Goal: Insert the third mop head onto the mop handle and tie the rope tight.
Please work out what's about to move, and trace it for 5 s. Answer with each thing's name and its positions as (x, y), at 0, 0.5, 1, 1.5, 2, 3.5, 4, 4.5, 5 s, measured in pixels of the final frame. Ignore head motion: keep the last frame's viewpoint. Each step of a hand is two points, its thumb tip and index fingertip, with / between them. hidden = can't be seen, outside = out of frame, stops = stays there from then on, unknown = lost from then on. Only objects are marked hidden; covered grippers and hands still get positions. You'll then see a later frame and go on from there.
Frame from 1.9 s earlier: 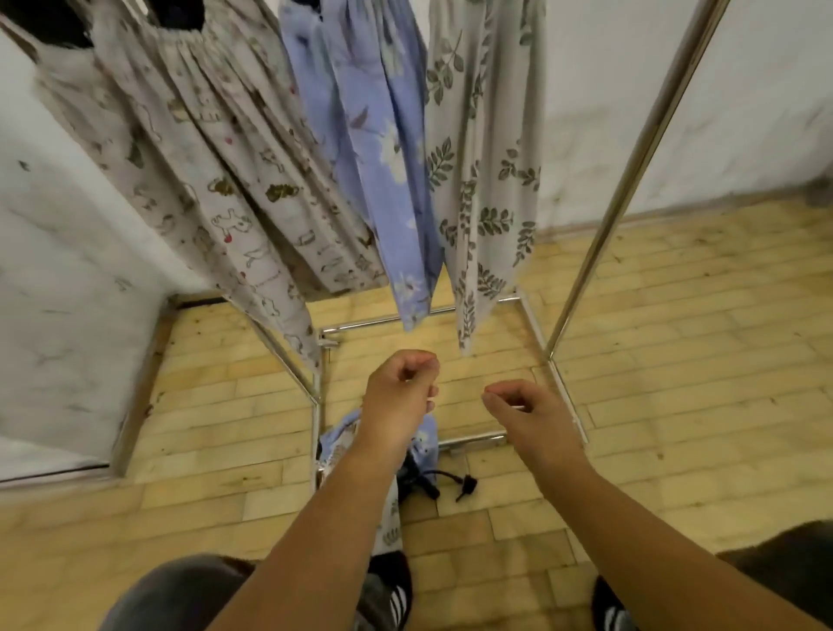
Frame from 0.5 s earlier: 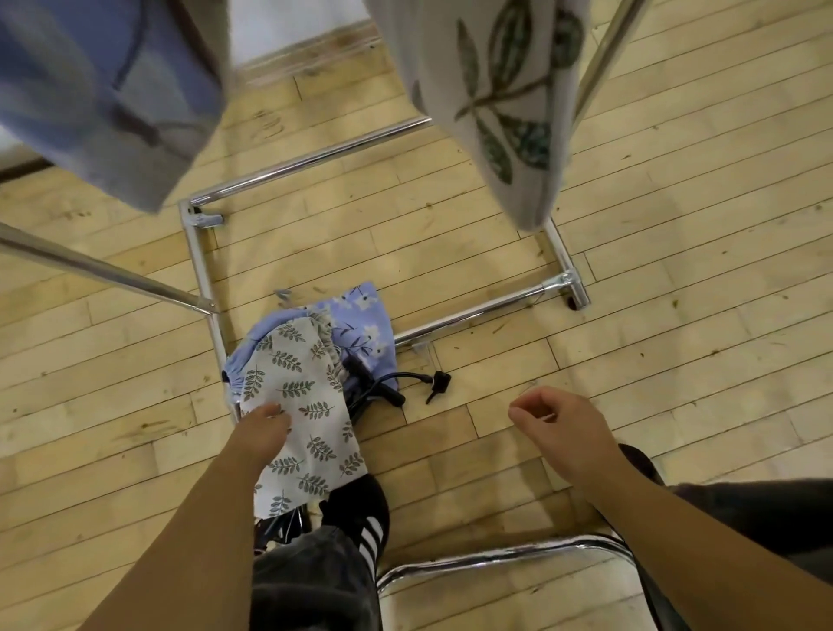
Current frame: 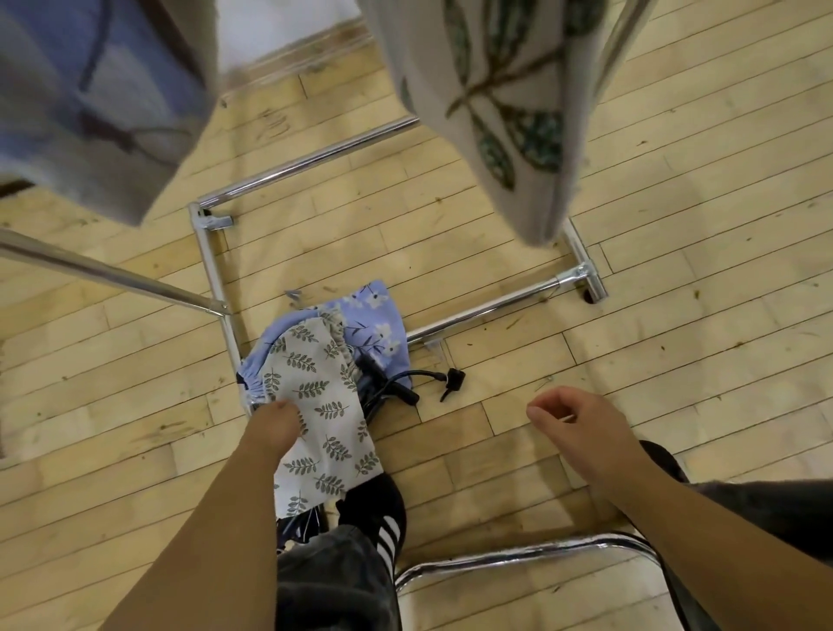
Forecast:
white leaf-print drawstring bag: (319, 414) (330, 414) (371, 378) (509, 426) (496, 380) (497, 410) (495, 458) (477, 574) outside
left hand: (289, 408)/(299, 415) (309, 392)/(311, 401) (391, 405)/(393, 428) (504, 396)/(513, 428) (537, 409)/(550, 420) (485, 372)/(488, 380) (452, 364)/(483, 386) (453, 384)/(458, 422) (493, 521)/(488, 589)
right hand: (528, 411)/(526, 412) (513, 412)/(511, 412) (507, 402)/(503, 410) (512, 386)/(504, 398) (531, 401)/(513, 394) (515, 367)/(523, 358) (513, 404)/(532, 361) (452, 559)/(471, 483) (633, 588)/(654, 629)

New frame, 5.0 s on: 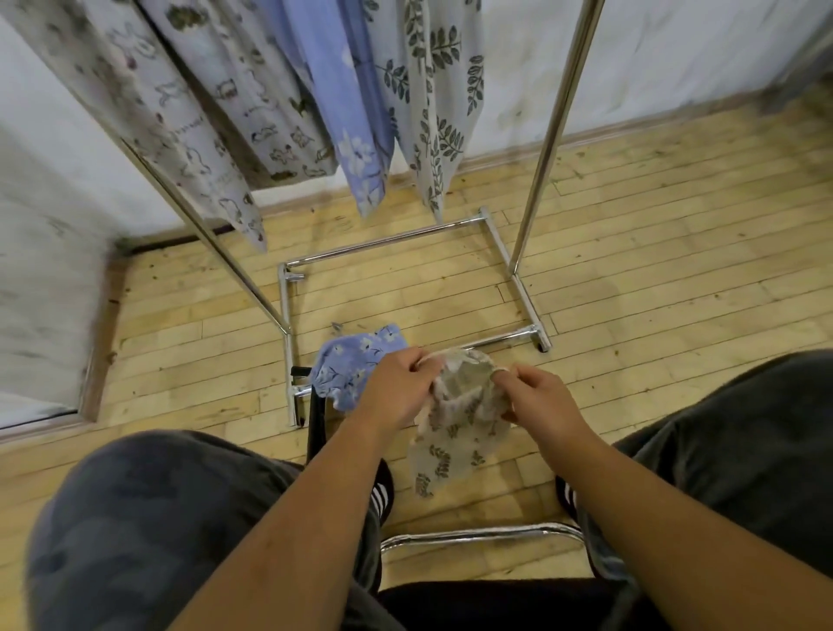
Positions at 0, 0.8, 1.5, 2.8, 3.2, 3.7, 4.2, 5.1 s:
white leaf-print drawstring bag: (457, 416) (465, 392) (470, 408) (472, 407) (460, 409) (465, 403) (474, 400) (453, 402)
left hand: (441, 353)/(436, 377) (420, 339)/(433, 375) (434, 332)/(449, 359) (453, 403)/(433, 425) (422, 419)/(419, 411) (430, 416)/(417, 365) (411, 415)/(418, 368) (423, 409)/(415, 366)
right hand: (491, 372)/(504, 401) (514, 374)/(505, 394) (497, 398)/(527, 392) (505, 390)/(487, 398) (505, 399)/(485, 388) (519, 419)/(507, 388) (525, 414)/(528, 368) (481, 420)/(484, 388)

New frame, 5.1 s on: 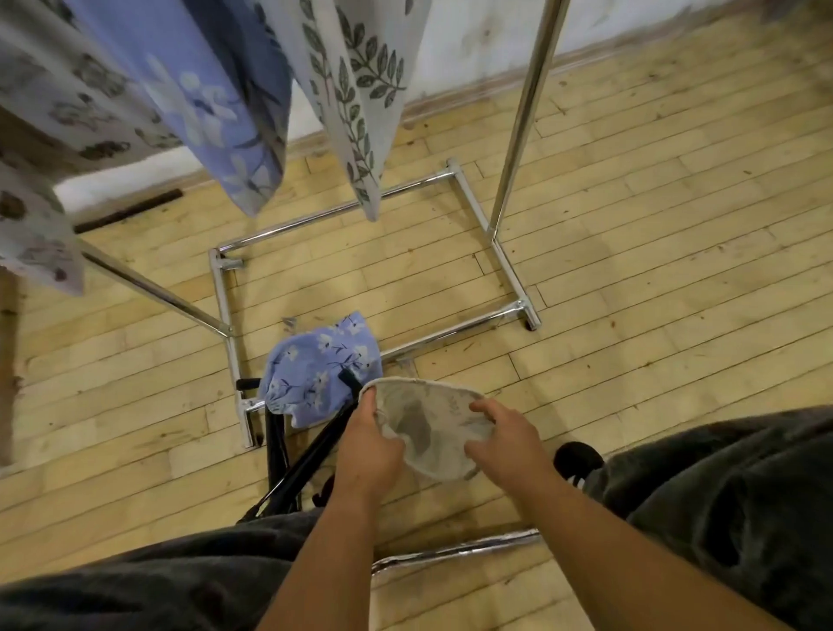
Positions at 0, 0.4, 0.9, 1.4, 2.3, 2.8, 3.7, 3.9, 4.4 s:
white leaf-print drawstring bag: (431, 425) (432, 405) (429, 392) (432, 382) (431, 386) (436, 395) (441, 447) (447, 440) (409, 429)
left hand: (394, 441)/(381, 384) (403, 409)/(388, 364) (404, 384)/(398, 339) (414, 377)/(404, 337) (411, 388)/(403, 345) (417, 397)/(408, 350) (426, 472)/(412, 388) (427, 479)/(421, 393) (369, 465)/(362, 412)
right hand: (467, 446)/(467, 402) (477, 393)/(474, 382) (486, 334)/(489, 331) (497, 325)/(503, 324) (498, 327)/(497, 326) (490, 320)/(490, 319) (473, 432)/(460, 419) (488, 444)/(478, 401) (462, 434)/(446, 380)

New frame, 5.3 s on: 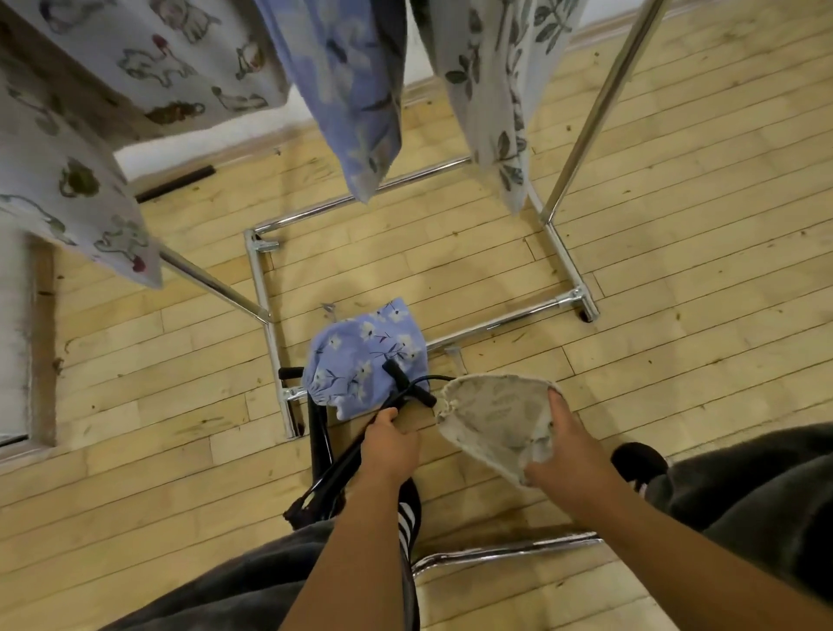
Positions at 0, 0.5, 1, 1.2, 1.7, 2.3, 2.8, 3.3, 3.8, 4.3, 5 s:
white leaf-print drawstring bag: (497, 423) (512, 421) (515, 422) (514, 419) (502, 433) (588, 562) outside outside outside outside outside
black hand pump: (346, 462) (366, 436) (374, 453) (379, 445) (413, 408) (448, 498) (558, 612) (700, 519) outside outside outside
left hand: (411, 431)/(390, 408) (390, 436)/(369, 420) (373, 474)/(360, 468) (383, 460)/(371, 457) (423, 419)/(405, 403) (467, 501)/(456, 442) (537, 623)/(585, 547) outside (642, 584)/(623, 536) (569, 602)/(524, 554) (520, 585)/(517, 496)
right hand: (527, 463)/(542, 380) (531, 476)/(547, 385) (536, 481)/(550, 390) (536, 478)/(552, 388) (541, 476)/(534, 387) (626, 500)/(612, 408) (610, 613)/(588, 503) (720, 562)/(703, 499) outside/(746, 610) outside/(781, 550) outside/(810, 623)

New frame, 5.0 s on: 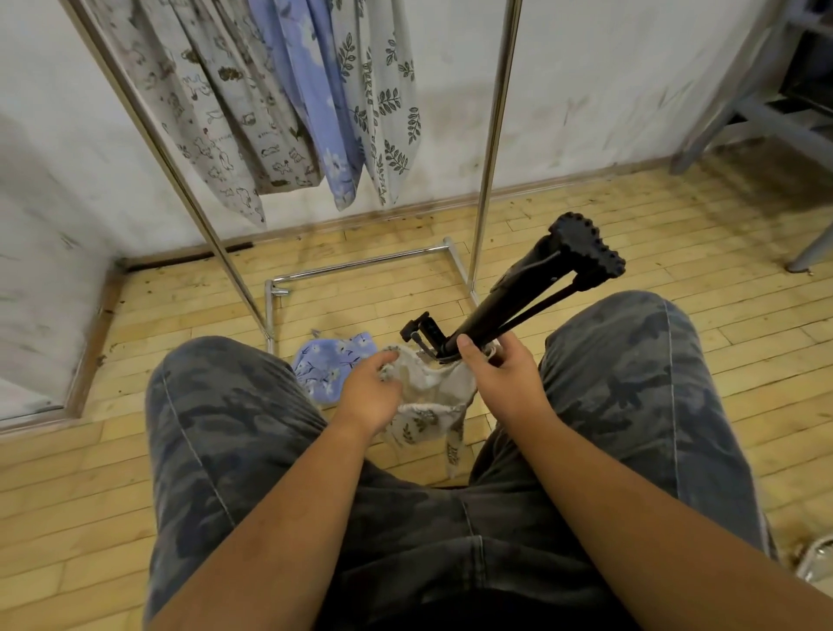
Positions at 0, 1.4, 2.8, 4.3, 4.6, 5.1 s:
black hand pump: (508, 299) (556, 327) (517, 335) (506, 336) (493, 345) (469, 349)
left hand: (389, 383)/(395, 350) (401, 406)/(405, 379) (386, 376)/(394, 348) (387, 377)/(389, 335) (388, 373)/(390, 330) (390, 369)/(388, 321)
right hand: (462, 337)/(464, 330) (484, 320)/(477, 319) (456, 350)/(457, 349) (457, 365)/(463, 358) (450, 375)/(454, 364) (448, 396)/(453, 389)

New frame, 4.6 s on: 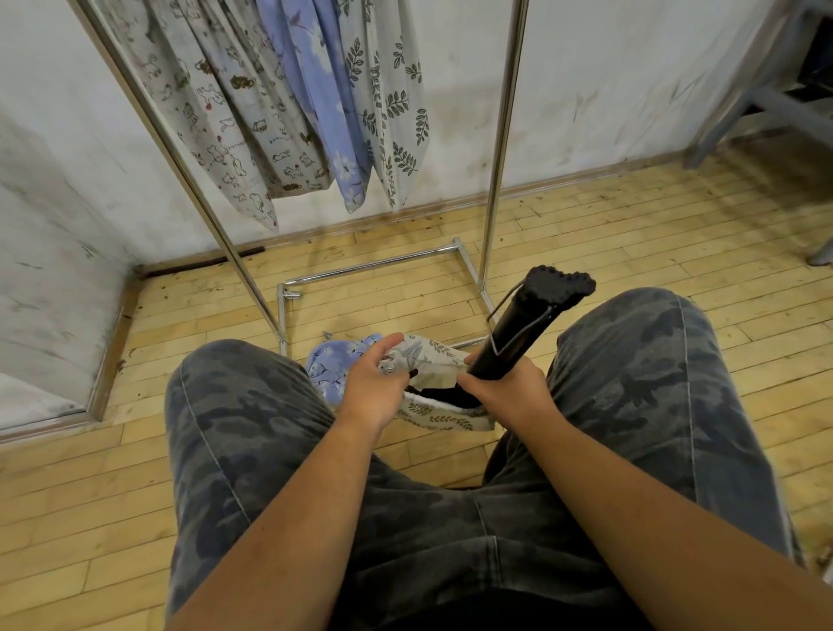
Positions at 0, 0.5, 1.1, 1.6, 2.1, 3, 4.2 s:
white leaf-print drawstring bag: (436, 397) (430, 394) (440, 425) (439, 431) (449, 405) (453, 372) (448, 372)
black hand pump: (505, 345) (480, 349) (462, 378) (450, 383) (428, 372) (421, 366) (427, 388)
left hand: (400, 374)/(401, 331) (402, 370)/(399, 323) (443, 401)/(455, 350) (458, 401)/(455, 366) (436, 385)/(426, 360) (433, 383)/(422, 359) (395, 360)/(404, 340)
right hand: (462, 375)/(466, 364) (460, 397)/(466, 390) (446, 386)/(452, 380) (438, 393)/(435, 382) (464, 387)/(449, 358) (470, 352)/(462, 363) (481, 358)/(481, 374)

